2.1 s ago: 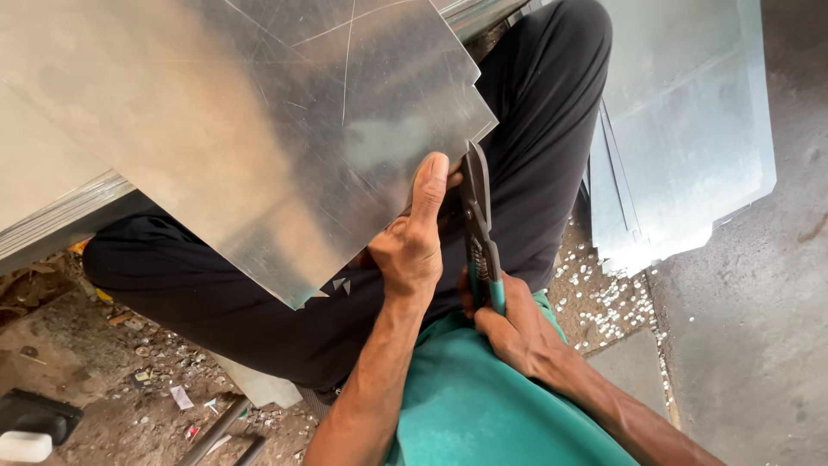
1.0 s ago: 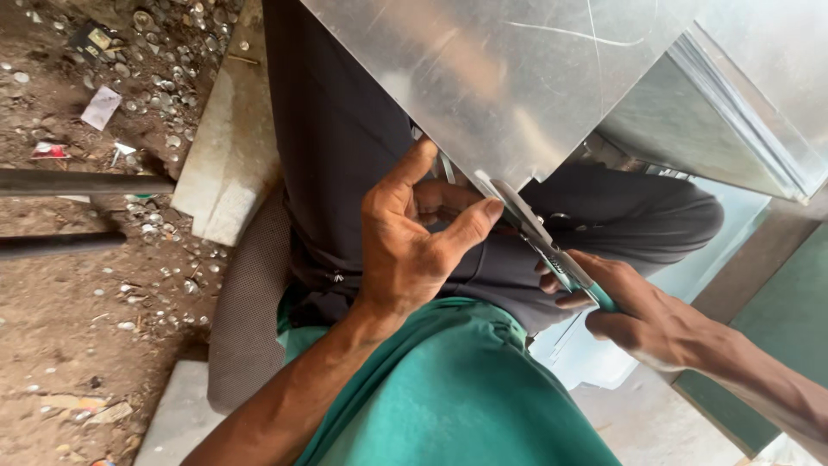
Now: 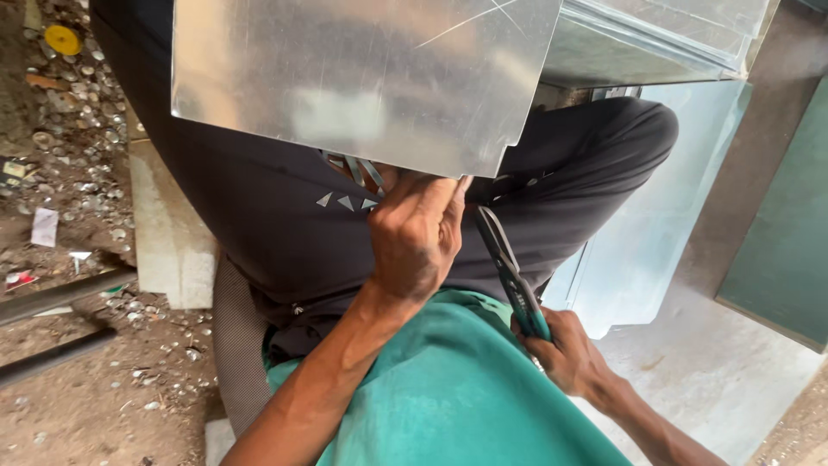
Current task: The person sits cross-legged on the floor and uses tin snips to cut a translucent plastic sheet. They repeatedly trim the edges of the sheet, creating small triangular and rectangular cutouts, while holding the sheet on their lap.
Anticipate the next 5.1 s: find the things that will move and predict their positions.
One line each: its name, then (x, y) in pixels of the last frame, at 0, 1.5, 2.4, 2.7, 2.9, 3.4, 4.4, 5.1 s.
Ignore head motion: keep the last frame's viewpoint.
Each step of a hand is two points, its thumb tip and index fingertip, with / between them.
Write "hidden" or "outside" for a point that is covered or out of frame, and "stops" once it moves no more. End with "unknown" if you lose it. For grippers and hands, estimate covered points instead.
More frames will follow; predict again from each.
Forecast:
tin snips with green handles: (512, 274) (464, 261) (447, 197) (455, 179) (458, 181) (466, 205) (477, 216) (466, 211)
shiny scratched sheet: (362, 78) outside outside outside outside outside (529, 39) (538, 52)
left hand: (470, 177)/(462, 162) outside/(449, 98) (306, 141)/(303, 117) (311, 141)/(260, 140) (317, 154)/(271, 149) outside/(332, 63) (447, 129)/(449, 120) outside/(424, 11)
right hand: (530, 343)/(527, 344) (491, 295)/(483, 277) (503, 274)/(456, 233) (519, 217)/(496, 214) (531, 208)/(528, 212) (549, 231)/(535, 216) (489, 308)/(461, 276) (482, 295)/(464, 278)

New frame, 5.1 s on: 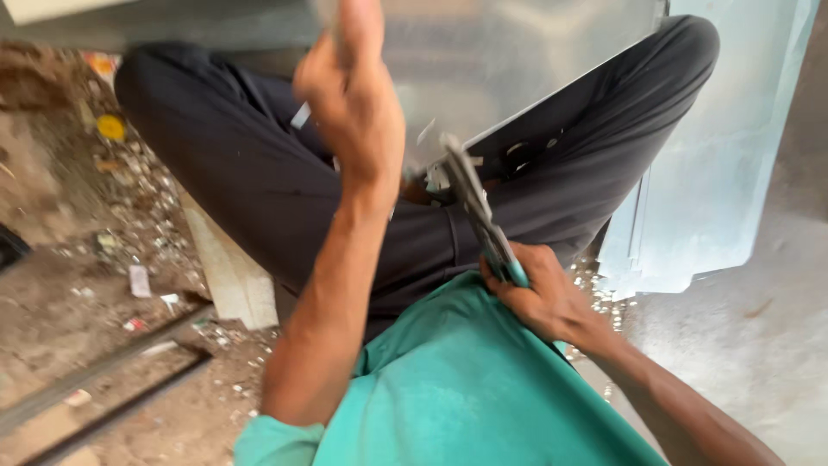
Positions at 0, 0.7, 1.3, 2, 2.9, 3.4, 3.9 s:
tin snips with green handles: (481, 216) (532, 209) (539, 257) (490, 248) (493, 236) (547, 212) (557, 197)
shiny scratched sheet: (498, 58) (366, 67) (347, 97) (367, 110) (381, 96) (289, 27) (427, 36)
left hand: outside/(373, 54) (527, 123)/(523, 114) (313, 174)/(308, 173) (374, 226)/(321, 219) (374, 228)/(354, 200) (427, 134)/(403, 118) (579, 136)/(575, 120)
right hand: (514, 300)/(494, 284) (530, 291)/(511, 268) (579, 327)/(538, 299) (538, 312)/(506, 284) (553, 287)/(549, 274) (542, 297)/(518, 263) (540, 278)/(517, 230)

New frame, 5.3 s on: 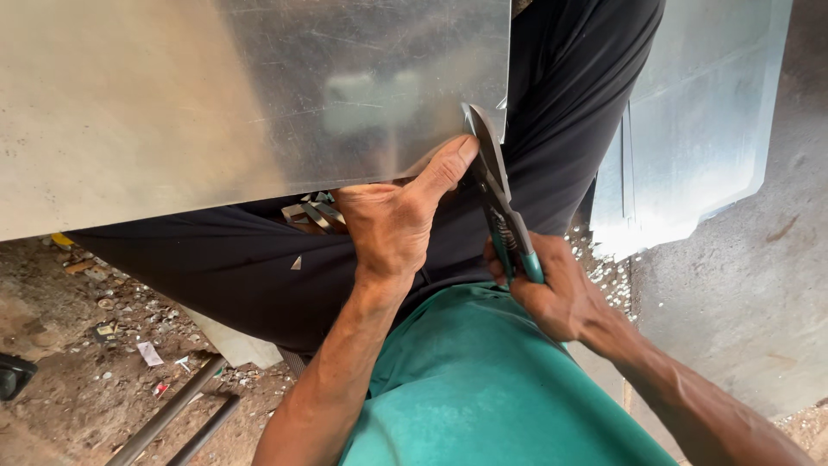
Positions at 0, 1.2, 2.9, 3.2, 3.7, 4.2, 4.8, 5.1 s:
tin snips with green handles: (501, 201) (550, 217) (477, 208) (487, 202) (421, 229) (394, 227) (455, 203) (470, 235)
shiny scratched sheet: (252, 104) (268, 71) hidden hidden hidden hidden hidden hidden
shiny sheet with a whitish patch: hidden outside outside outside outside (200, 41) (196, 94) (228, 96)
left hand: (462, 148)/(454, 134) (342, 214)/(357, 205) unknown
right hand: (521, 293)/(492, 264) (598, 285)/(564, 254) (517, 236)/(507, 228) (532, 247)/(520, 240) (472, 317)/(452, 297) (456, 320)/(429, 287) (500, 293)/(462, 252) (482, 333)/(444, 275)

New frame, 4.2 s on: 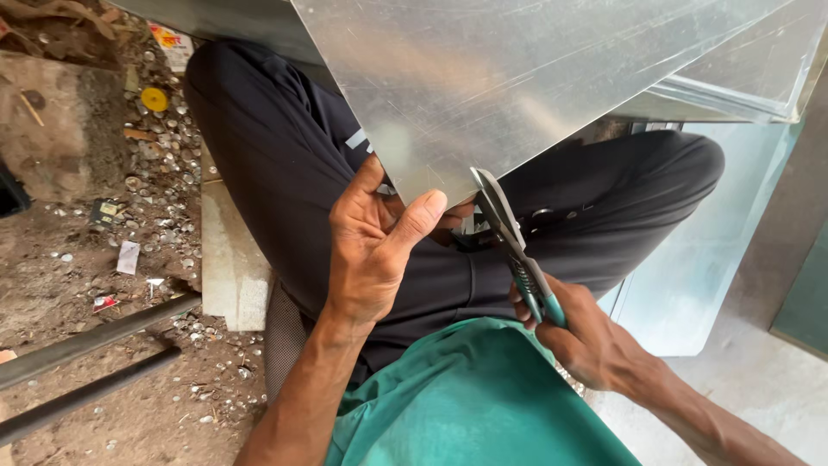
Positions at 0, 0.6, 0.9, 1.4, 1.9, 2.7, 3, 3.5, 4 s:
tin snips with green handles: (516, 252) (546, 256) (546, 285) (550, 280) (555, 262) (565, 278) (557, 283) (563, 285) (530, 287)
shiny sheet with a whitish patch: (498, 71) (406, 90) (416, 103) (412, 114) (408, 113) (501, 92) (524, 78) (513, 86) (519, 82)
left hand: (440, 195)/(435, 166) (430, 175)/(441, 162) (534, 213)/(533, 198) (538, 224)/(538, 209) (540, 230)/(545, 221) (467, 216)/(494, 216) (476, 196)/(471, 182) (472, 245)/(483, 231) (481, 223)/(449, 214)
right hand: (550, 340)/(524, 309) (564, 337)/(534, 296) (543, 365)/(512, 309) (542, 344)/(521, 309) (547, 327)/(528, 297) (583, 337)/(572, 335) (577, 348)/(562, 339) (579, 347)/(551, 313) (555, 356)/(530, 328)

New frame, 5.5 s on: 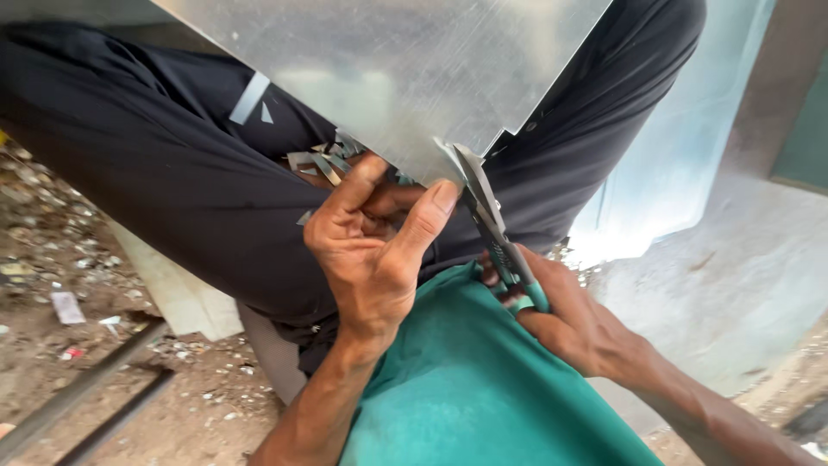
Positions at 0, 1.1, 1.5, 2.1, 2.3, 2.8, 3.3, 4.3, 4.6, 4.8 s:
tin snips with green handles: (493, 227) (507, 224) (501, 222) (534, 181) (509, 200) (503, 195) (501, 215) (437, 240) (458, 229) (470, 222)
shiny sheet with a whitish patch: (401, 65) outside outside outside outside outside outside (437, 50) (419, 23) outside
left hand: (444, 191)/(426, 182) (423, 151)/(387, 167) (413, 179)/(407, 176) (404, 151)/(421, 140) (463, 128)/(472, 124) (480, 140)/(490, 123) (492, 132)/(484, 116) (338, 225)/(288, 214) (301, 231)/(295, 198) outside/(181, 51)
right hand: (529, 319)/(490, 273) (521, 283)/(512, 285) (515, 283)/(508, 285) (514, 265)/(504, 257) (503, 295)/(476, 245) (512, 282)/(491, 269) (510, 297)/(494, 271) (502, 316)/(471, 295) (522, 266)/(514, 268) (507, 276)/(505, 277)

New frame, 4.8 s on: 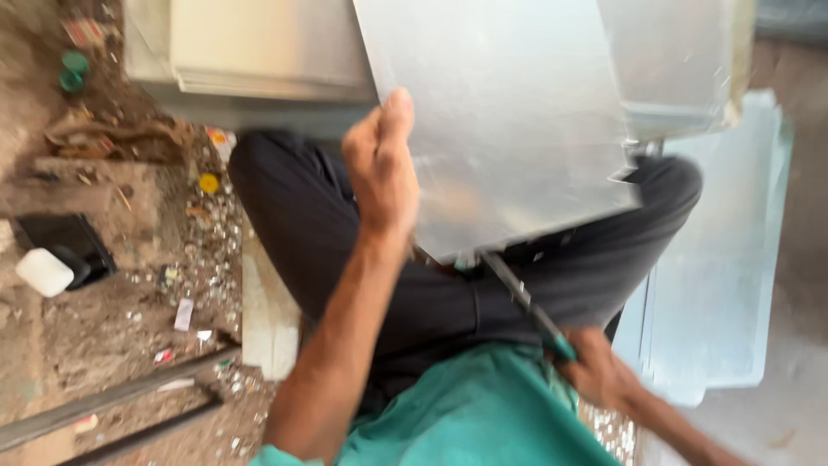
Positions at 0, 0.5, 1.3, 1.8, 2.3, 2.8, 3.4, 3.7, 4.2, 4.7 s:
tin snips with green handles: (528, 304) (551, 306) (530, 287) (505, 260) (539, 279) (569, 302) (543, 260) (549, 258) (584, 284) (575, 289)
shiny sheet with a whitish patch: (498, 110) (576, 65) (506, 119) (474, 126) (537, 97) (517, 112) (508, 135) (511, 135) (416, 117) (480, 117)
left hand: (395, 87)/(390, 143) (451, 188)/(458, 169) (382, 211)/(381, 190) (385, 245)/(346, 250) (351, 88)/(350, 152) (538, 183)/(549, 177) (455, 209)/(461, 204) (451, 204)/(454, 201) (528, 192)/(527, 201) (583, 206)/(581, 201)
right hand: (557, 358)/(556, 360) (568, 353)/(558, 356) (578, 343)/(537, 313) (559, 297)/(522, 275) (596, 312)/(576, 301) (589, 361)/(575, 356) (588, 323)/(564, 304) (596, 302)/(578, 302) (589, 356)/(562, 321) (571, 352)/(559, 342)

